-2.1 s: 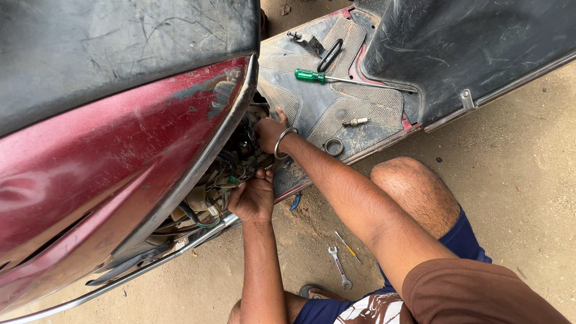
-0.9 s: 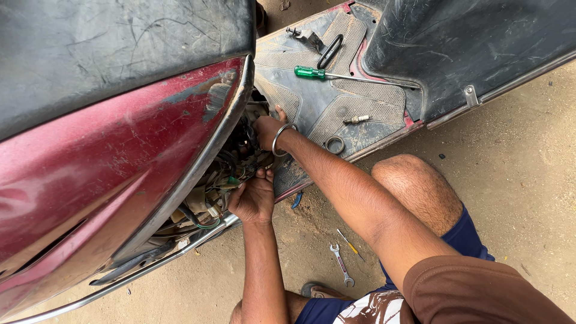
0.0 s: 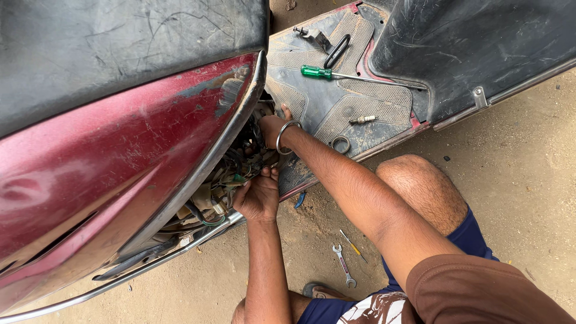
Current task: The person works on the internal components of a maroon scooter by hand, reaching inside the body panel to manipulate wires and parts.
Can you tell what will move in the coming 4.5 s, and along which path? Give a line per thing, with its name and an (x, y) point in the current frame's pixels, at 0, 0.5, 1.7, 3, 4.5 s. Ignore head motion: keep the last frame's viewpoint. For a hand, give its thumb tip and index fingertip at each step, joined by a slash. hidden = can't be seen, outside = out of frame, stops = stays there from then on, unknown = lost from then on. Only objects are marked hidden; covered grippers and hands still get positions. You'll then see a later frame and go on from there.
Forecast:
wire bundle with green connector: (248, 168) (248, 168) (247, 170) (247, 176) (242, 179)
left hand: (247, 181)/(245, 161) (247, 181)/(245, 161) (246, 182)/(243, 162) (245, 190)/(243, 168) (241, 191)/(240, 173)
right hand: (270, 141)/(268, 140) (270, 141)/(267, 140) (263, 143)/(260, 141) (260, 150)/(257, 143) (261, 150)/(267, 149)

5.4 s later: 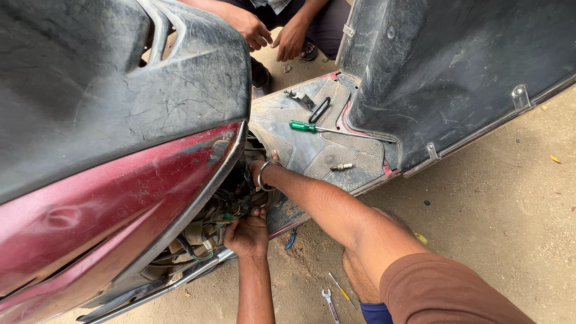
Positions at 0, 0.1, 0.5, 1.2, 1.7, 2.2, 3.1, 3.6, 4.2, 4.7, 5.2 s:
right hand: (257, 184)/(259, 186) (256, 184)/(258, 185) (259, 185)/(262, 184) (261, 179)/(266, 179) (260, 179)/(261, 180) (261, 181)/(261, 181) (250, 183)/(247, 176) (254, 181)/(251, 175) (254, 181)/(249, 175) (261, 180)/(260, 178) (262, 182)/(262, 181)

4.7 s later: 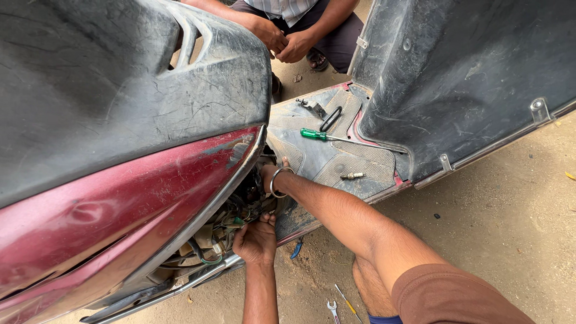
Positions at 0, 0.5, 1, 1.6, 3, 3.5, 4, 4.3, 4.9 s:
right hand: (269, 188)/(267, 186) (270, 190)/(270, 189) (271, 188)/(273, 190) (269, 186)/(270, 188) (273, 188)/(274, 190) (272, 189)/(274, 191) (257, 193)/(264, 190) (269, 191)/(271, 190) (264, 192)/(267, 191)

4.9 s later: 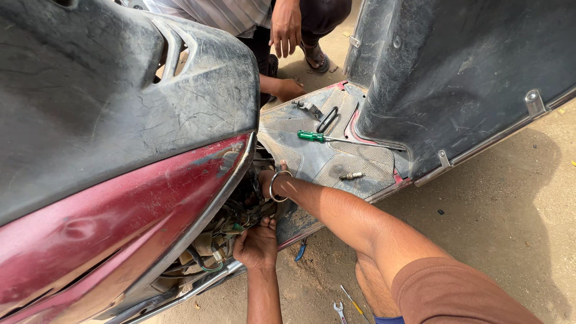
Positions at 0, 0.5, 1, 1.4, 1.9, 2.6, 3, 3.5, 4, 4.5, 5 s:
left hand: (244, 230)/(247, 210) (243, 230)/(245, 210) (244, 235)/(240, 215) (247, 232)/(247, 219) (247, 231)/(246, 223) (246, 230)/(245, 219) (243, 229)/(241, 216) (249, 228)/(246, 218) (252, 228)/(249, 214) (252, 227)/(250, 212) (252, 228)/(251, 208)
right hand: (265, 194)/(267, 193) (265, 191)/(266, 189) (253, 208)/(253, 189) (229, 193)/(227, 186) (232, 190)/(228, 184) (237, 189)/(227, 183) (265, 197)/(251, 192) (265, 184)/(263, 176) (272, 189)/(270, 185) (272, 188)/(273, 188) (269, 190)/(271, 190)

